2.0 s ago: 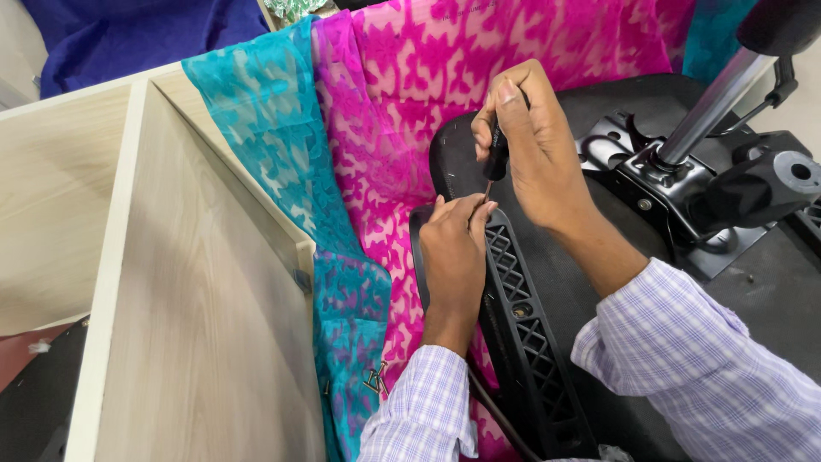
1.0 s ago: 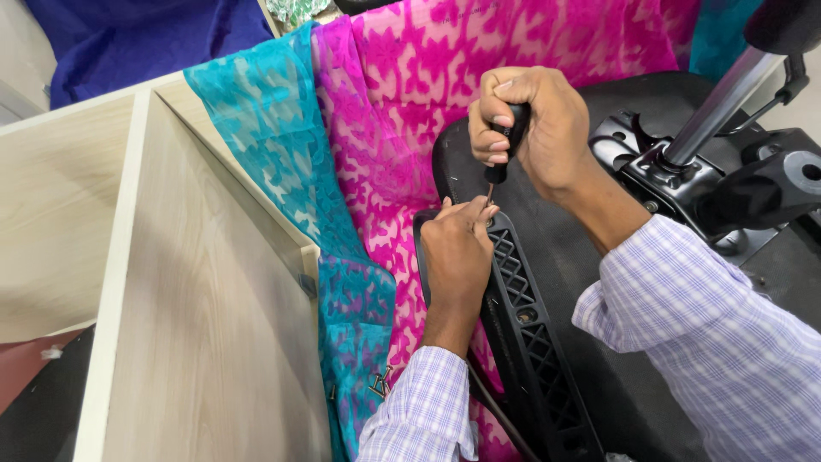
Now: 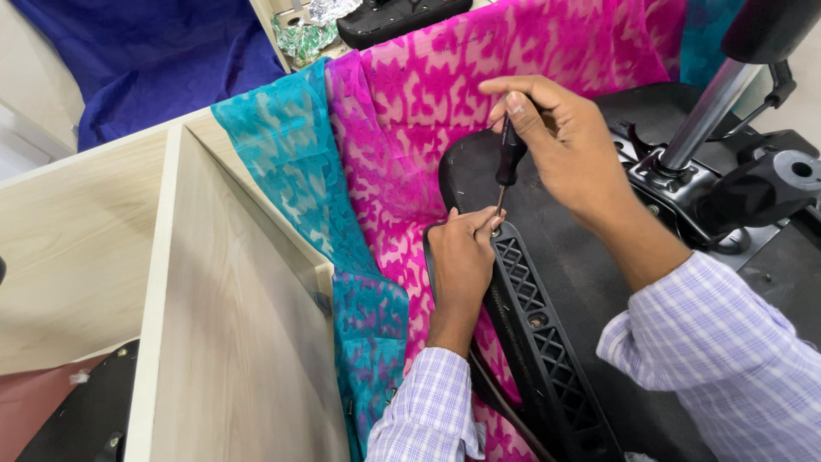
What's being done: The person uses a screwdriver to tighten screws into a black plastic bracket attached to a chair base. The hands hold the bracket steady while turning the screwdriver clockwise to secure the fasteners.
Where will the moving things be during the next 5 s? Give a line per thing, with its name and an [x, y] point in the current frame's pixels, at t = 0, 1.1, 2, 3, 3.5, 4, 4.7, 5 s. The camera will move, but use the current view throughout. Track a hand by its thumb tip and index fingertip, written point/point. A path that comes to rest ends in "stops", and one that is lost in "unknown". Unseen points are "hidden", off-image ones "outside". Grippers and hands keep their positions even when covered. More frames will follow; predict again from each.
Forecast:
right hand: [507, 99]/[485, 93] [505, 150]/[493, 137] [499, 94]/[495, 133] [546, 75]/[525, 118] [539, 95]/[511, 133] [544, 94]/[517, 137] [536, 82]/[520, 132] [507, 83]/[517, 138]

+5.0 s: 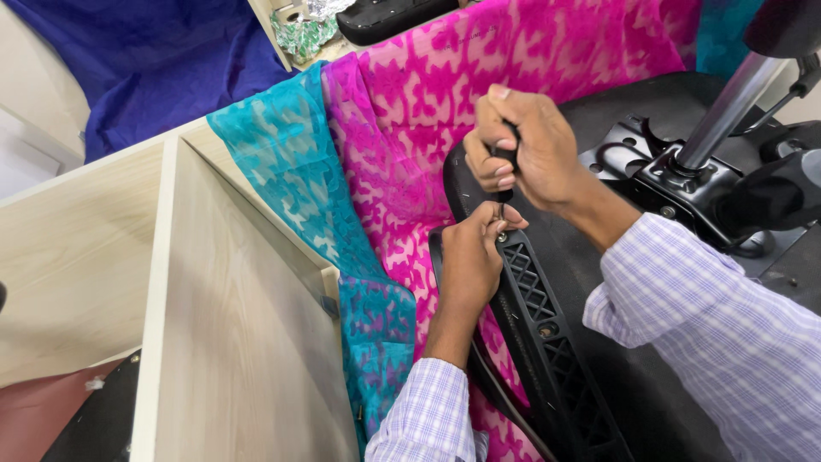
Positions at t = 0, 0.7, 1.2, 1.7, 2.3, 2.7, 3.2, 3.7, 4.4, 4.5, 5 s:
right hand: [502, 87]/[514, 143] [506, 77]/[503, 131] [491, 88]/[479, 135] [508, 101]/[528, 152] [501, 84]/[502, 141] [497, 95]/[532, 144] [506, 88]/[512, 148] [499, 98]/[505, 156] [507, 85]/[512, 149] [508, 82]/[498, 146] [508, 85]/[548, 133]

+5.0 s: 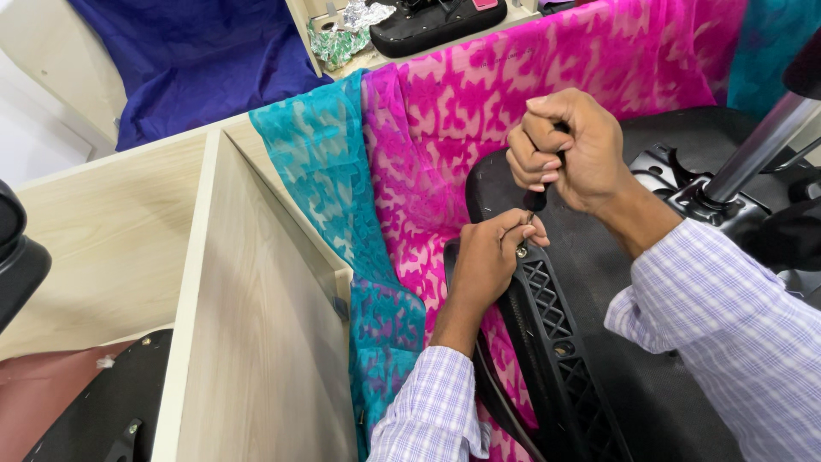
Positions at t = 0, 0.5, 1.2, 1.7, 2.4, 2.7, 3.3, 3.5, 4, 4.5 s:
right hand: [543, 97]/[579, 146] [540, 93]/[539, 159] [518, 104]/[567, 150] [550, 106]/[525, 153] [553, 97]/[538, 151] [524, 93]/[539, 155] [532, 99]/[549, 158] [534, 93]/[554, 158] [555, 95]/[572, 162] [570, 93]/[580, 150]

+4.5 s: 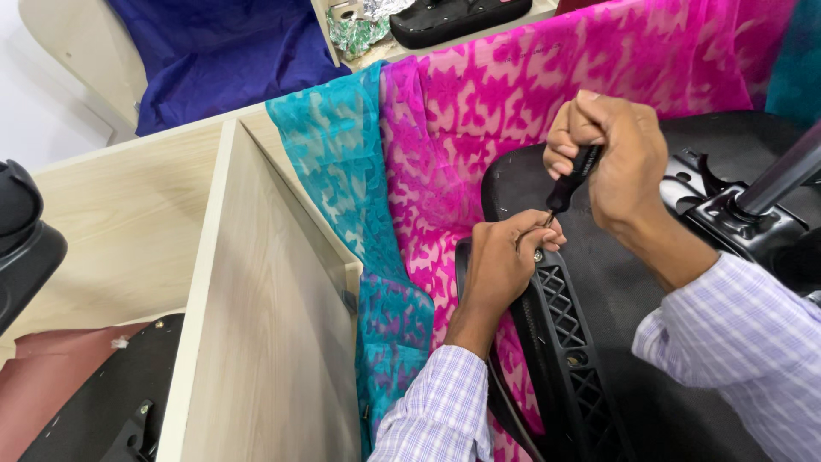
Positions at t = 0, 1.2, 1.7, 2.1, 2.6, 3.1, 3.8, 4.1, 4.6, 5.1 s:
black-handled screwdriver: [570, 182] [551, 190] [552, 193] [554, 186] [569, 186] [552, 188] [544, 185] [544, 186] [542, 178] [552, 186]
left hand: [544, 228]/[556, 225] [541, 227]/[551, 228] [541, 229]/[551, 230] [538, 233]/[552, 238] [538, 233]/[550, 238] [539, 233]/[553, 237] [530, 233]/[545, 235] [529, 236]/[543, 234] [533, 234]/[546, 236] [535, 230]/[550, 232]
right hand: [595, 89]/[603, 148] [540, 113]/[582, 154] [551, 115]/[572, 177] [563, 105]/[546, 156] [596, 90]/[590, 143] [545, 92]/[569, 151] [570, 119]/[533, 159] [565, 124]/[535, 149] [560, 100]/[537, 162] [566, 101]/[551, 159]

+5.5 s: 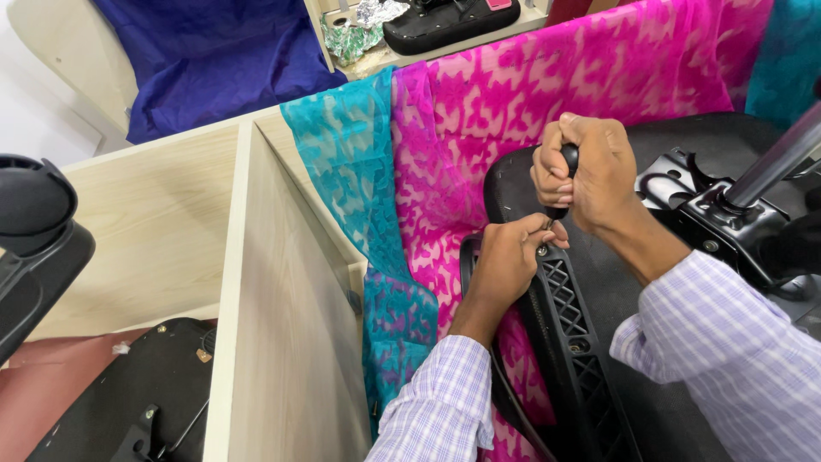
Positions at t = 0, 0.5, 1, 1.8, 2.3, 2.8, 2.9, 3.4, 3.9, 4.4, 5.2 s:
black-handled screwdriver: [562, 191] [559, 189] [562, 195] [554, 193] [561, 185] [550, 173] [549, 175] [556, 183] [548, 179] [559, 184] [569, 187]
right hand: [571, 114]/[571, 168] [571, 109]/[555, 162] [569, 117]/[586, 175] [564, 109]/[561, 170] [580, 96]/[555, 155] [546, 87]/[571, 144] [545, 82]/[569, 147] [580, 113]/[559, 161] [553, 104]/[536, 156] [577, 104]/[550, 159] [600, 117]/[568, 158]

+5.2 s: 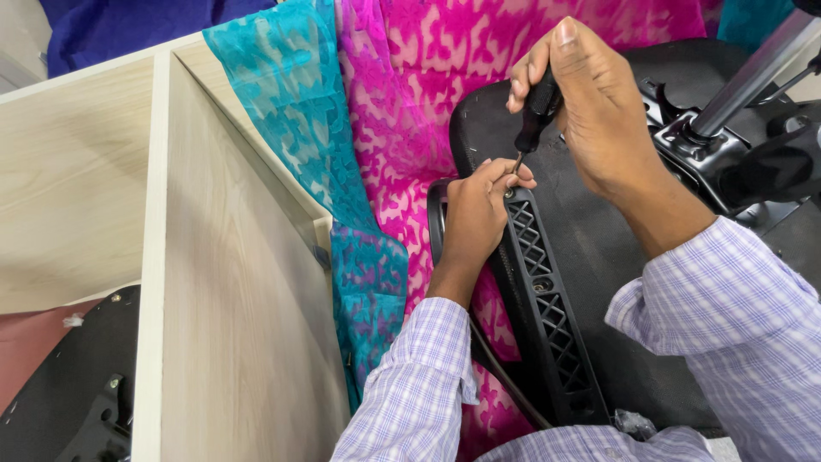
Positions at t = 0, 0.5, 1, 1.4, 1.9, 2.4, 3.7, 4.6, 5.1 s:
black-handled screwdriver: [536, 118] [531, 119] [535, 105] [520, 107] [522, 122] [520, 101] [511, 110] stops
right hand: [570, 28]/[535, 85] [560, 34]/[537, 87] [555, 12]/[543, 64] [518, 21]/[521, 72] [541, 28]/[529, 91] outside/[544, 56] [503, 11]/[494, 71] [503, 21]/[499, 62] [498, 50]/[493, 90]

